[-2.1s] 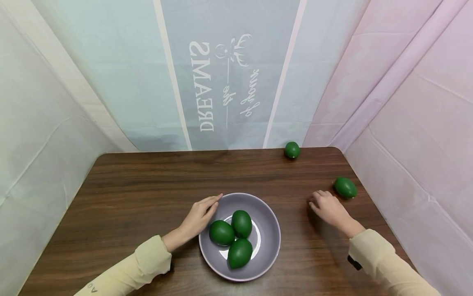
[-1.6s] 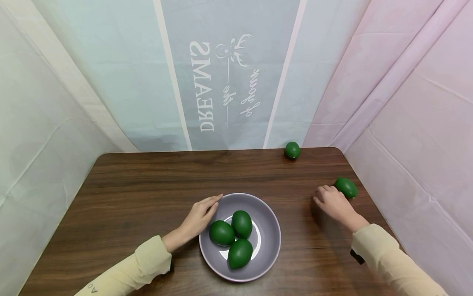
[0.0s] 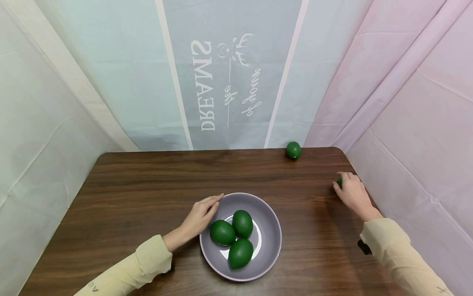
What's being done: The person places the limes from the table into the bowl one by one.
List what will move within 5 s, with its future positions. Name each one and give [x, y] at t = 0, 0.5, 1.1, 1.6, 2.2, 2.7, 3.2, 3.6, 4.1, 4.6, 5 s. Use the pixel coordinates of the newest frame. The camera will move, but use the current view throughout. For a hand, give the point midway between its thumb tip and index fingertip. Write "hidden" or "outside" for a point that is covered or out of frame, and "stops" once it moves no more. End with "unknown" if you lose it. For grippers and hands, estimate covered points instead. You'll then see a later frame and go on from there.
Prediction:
green lime: [345, 186] [345, 186] [345, 185] [344, 185] [342, 185] [342, 185] [342, 186] [338, 185] [333, 184] [329, 183] [327, 185]
right hand: [342, 179] [347, 179] [350, 181] [350, 182] [348, 184] [349, 185] [348, 185] [343, 184] [338, 183] [334, 182] [331, 183]

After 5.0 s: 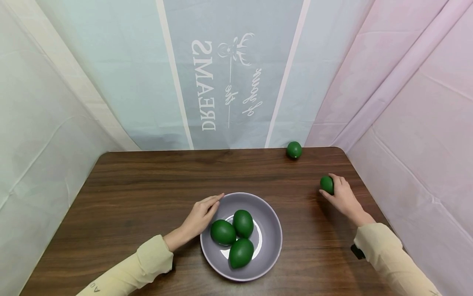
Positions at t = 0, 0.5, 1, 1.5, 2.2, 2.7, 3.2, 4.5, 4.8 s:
green lime: [327, 185] [322, 185] [318, 186] [314, 185] [310, 188] [304, 189] [299, 192] [285, 201] [281, 203]
right hand: [332, 183] [326, 183] [321, 183] [316, 184] [311, 187] [305, 189] [299, 192] [283, 202] [278, 204]

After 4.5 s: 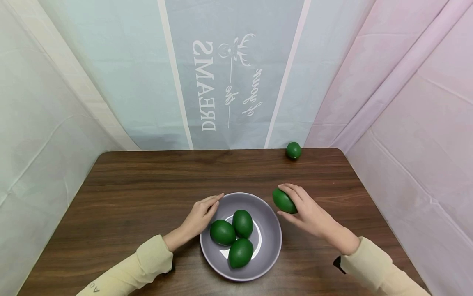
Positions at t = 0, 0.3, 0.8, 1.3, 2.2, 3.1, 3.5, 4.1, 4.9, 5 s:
green lime: [285, 201] [281, 203] [273, 209] [268, 217] [264, 227] [261, 232] stops
right hand: [283, 202] [278, 204] [271, 211] [265, 219] [261, 229] [259, 237] [260, 240] [262, 227] [270, 213] [271, 211]

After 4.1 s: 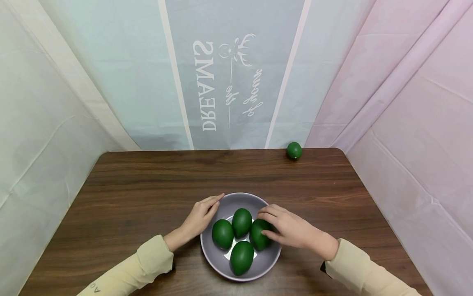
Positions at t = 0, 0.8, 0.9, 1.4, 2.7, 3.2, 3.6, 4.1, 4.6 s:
right hand: [262, 228] [270, 213] [272, 211] [278, 202] [291, 188] [294, 185] [296, 181] [298, 174] [302, 168]

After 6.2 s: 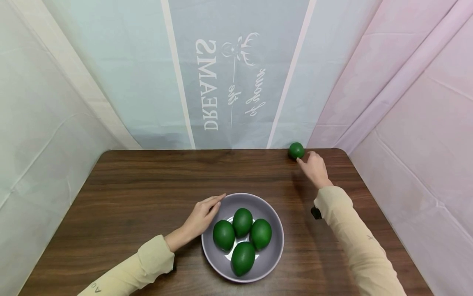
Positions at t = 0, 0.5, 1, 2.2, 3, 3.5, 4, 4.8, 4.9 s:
right hand: [309, 156] [308, 152] [308, 151] [307, 147] [304, 147] [304, 148] [303, 150] [305, 154] [305, 155]

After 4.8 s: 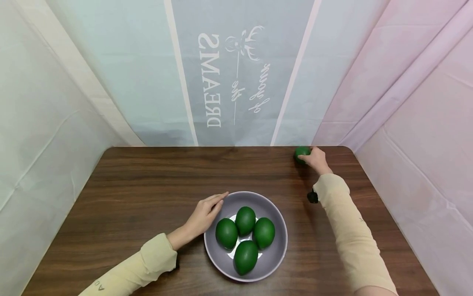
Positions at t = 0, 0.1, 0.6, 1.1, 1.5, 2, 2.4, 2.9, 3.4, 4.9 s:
right hand: [310, 152] [310, 153] [309, 156] [303, 156] [301, 158] [301, 159] [304, 156] [306, 155] [306, 154] [303, 158]

